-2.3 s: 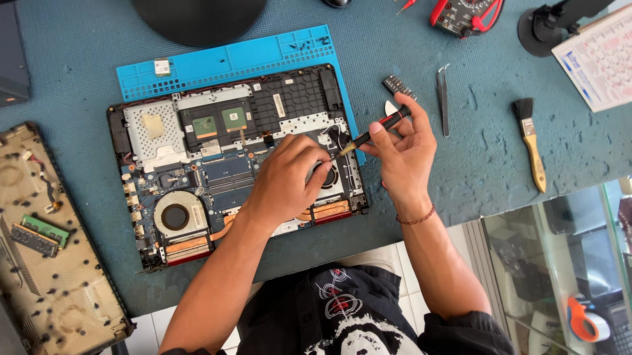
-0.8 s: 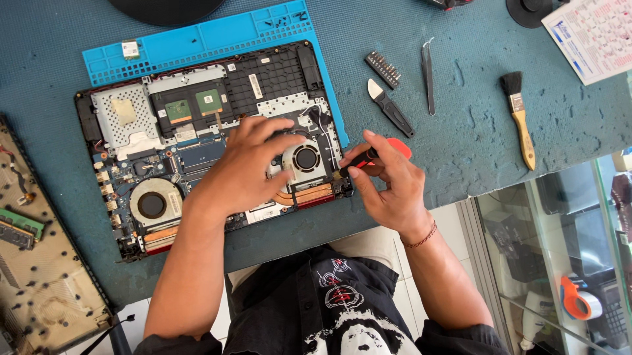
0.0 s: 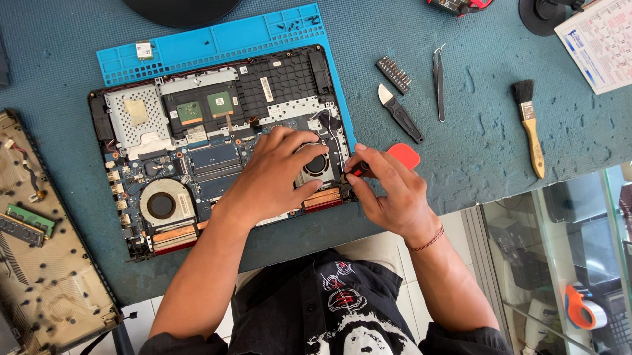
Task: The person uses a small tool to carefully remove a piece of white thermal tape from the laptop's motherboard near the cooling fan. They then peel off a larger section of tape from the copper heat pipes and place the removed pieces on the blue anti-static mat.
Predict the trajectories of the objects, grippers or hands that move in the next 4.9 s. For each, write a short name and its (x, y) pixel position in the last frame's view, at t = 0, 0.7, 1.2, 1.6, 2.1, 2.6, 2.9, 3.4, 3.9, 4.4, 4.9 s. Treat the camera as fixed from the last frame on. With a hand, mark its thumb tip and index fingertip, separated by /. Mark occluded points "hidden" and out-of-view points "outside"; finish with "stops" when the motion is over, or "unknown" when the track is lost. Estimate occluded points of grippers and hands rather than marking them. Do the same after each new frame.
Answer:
left hand: (316, 184)/(323, 152) (317, 191)/(322, 148) (318, 191)/(319, 149) (334, 186)/(334, 179) (331, 185)/(334, 176) (328, 188)/(330, 172) (328, 187)/(330, 172) (329, 186)/(333, 170) (328, 186)/(335, 167) (328, 184)/(334, 169) (329, 184)/(325, 186)
right hand: (346, 174)/(355, 141) (347, 177)/(351, 153) (343, 177)/(340, 150) (346, 177)/(341, 153) (344, 183)/(340, 160) (346, 175)/(341, 157) (344, 175)/(338, 157) (344, 174)/(338, 152) (345, 167)/(340, 147) (341, 173)/(338, 151) (345, 171)/(339, 153)

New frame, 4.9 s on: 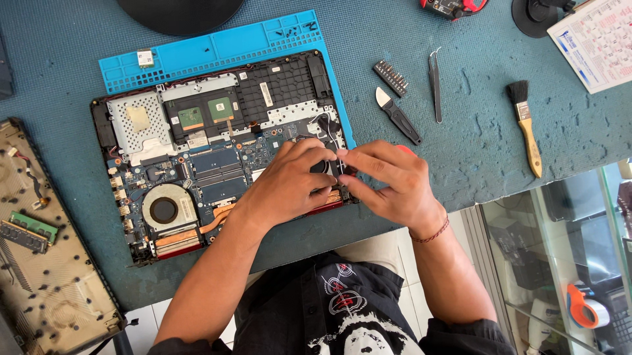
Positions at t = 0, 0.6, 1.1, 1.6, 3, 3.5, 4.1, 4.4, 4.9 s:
left hand: (330, 186)/(325, 188) (329, 188)/(328, 180) stops

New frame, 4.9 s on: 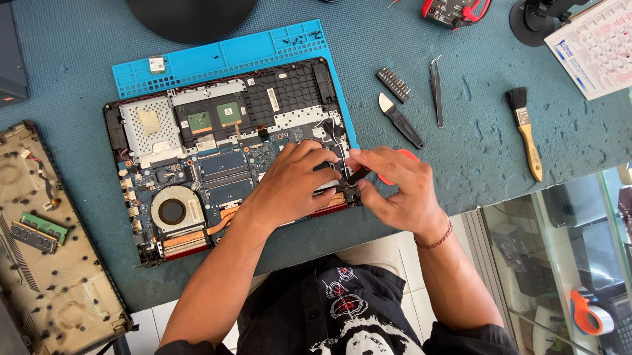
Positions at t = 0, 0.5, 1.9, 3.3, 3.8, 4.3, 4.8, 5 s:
black and red precision screwdriver: (358, 174) (389, 149) (367, 144) (292, 134) (286, 136) (282, 143) (276, 152) (276, 151)
left hand: (334, 192)/(334, 181) (338, 188)/(337, 176) (332, 168)/(331, 159) (241, 121)/(283, 139) (247, 122)/(283, 146) (255, 126)/(279, 147) (259, 136)/(271, 134) (269, 157)/(271, 149)
right hand: (357, 176)/(348, 154) (395, 140)/(421, 108) (371, 132)/(403, 102) (292, 131)/(299, 99) (282, 139)/(285, 112) (272, 142)/(284, 138) (281, 153)/(276, 155) (281, 156)/(271, 154)

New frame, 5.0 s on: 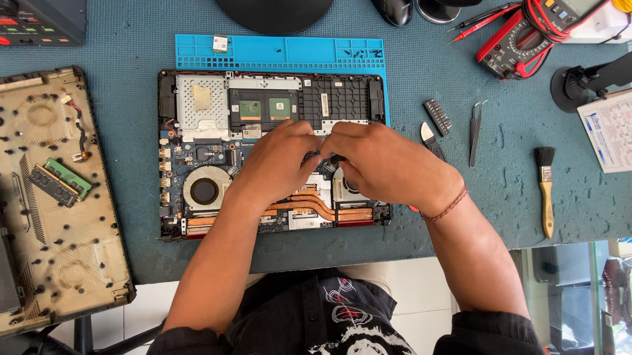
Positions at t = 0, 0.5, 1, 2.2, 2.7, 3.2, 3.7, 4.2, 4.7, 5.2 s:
right hand: (339, 163)/(328, 159) (338, 153)/(337, 148) (329, 155)/(335, 143) (341, 164)/(327, 158) (333, 159)/(325, 149) (326, 152)/(330, 145) (321, 151)/(325, 142) (337, 162)/(324, 156) (333, 153)/(328, 140) (332, 145)/(334, 131)

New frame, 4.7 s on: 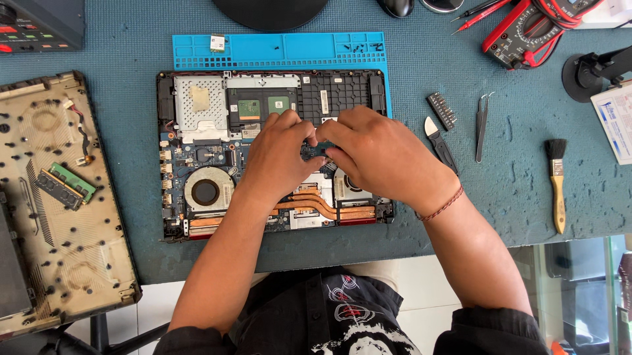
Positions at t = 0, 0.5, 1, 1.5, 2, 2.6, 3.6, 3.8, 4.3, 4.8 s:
black and red precision screwdriver: (331, 146) (341, 145) (343, 146) (342, 146) (343, 145) (341, 145) (341, 147) (342, 148) (344, 146) (369, 144)
right hand: (331, 151)/(327, 138) (330, 143)/(333, 128) (332, 147)/(332, 127) (329, 147)/(331, 127) (334, 146)/(332, 130) (334, 145)/(329, 133) (331, 149)/(331, 136) (338, 153)/(331, 139) (340, 155)/(333, 137) (364, 137)/(372, 128)

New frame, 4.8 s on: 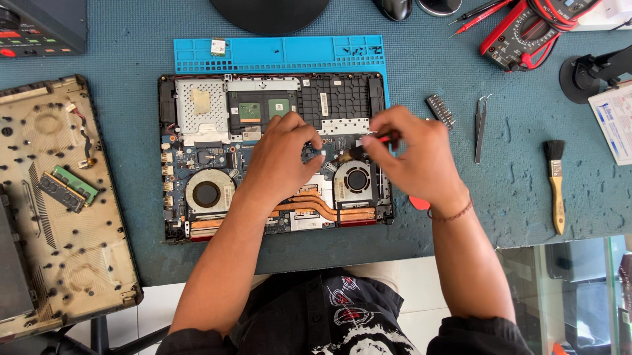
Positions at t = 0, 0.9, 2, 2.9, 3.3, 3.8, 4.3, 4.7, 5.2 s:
black and red precision screwdriver: (367, 146) (391, 157) (386, 163) (384, 165) (384, 166) (393, 177) (410, 174) (415, 163) (411, 166)
left hand: (320, 160)/(316, 149) (343, 149)/(344, 149) (350, 150)/(353, 150) (350, 146)/(354, 145) (353, 150)/(358, 145) (364, 164)/(368, 160) (345, 148)/(351, 133) (328, 166)/(328, 161) (325, 156)/(329, 147)
right hand: (362, 139)/(371, 130) (405, 141)/(395, 154) (384, 166)/(385, 157) (382, 166)/(381, 156) (391, 160)/(379, 160) (386, 179)/(389, 171) (408, 173)/(408, 164) (419, 172)/(423, 166) (409, 175)/(409, 163)

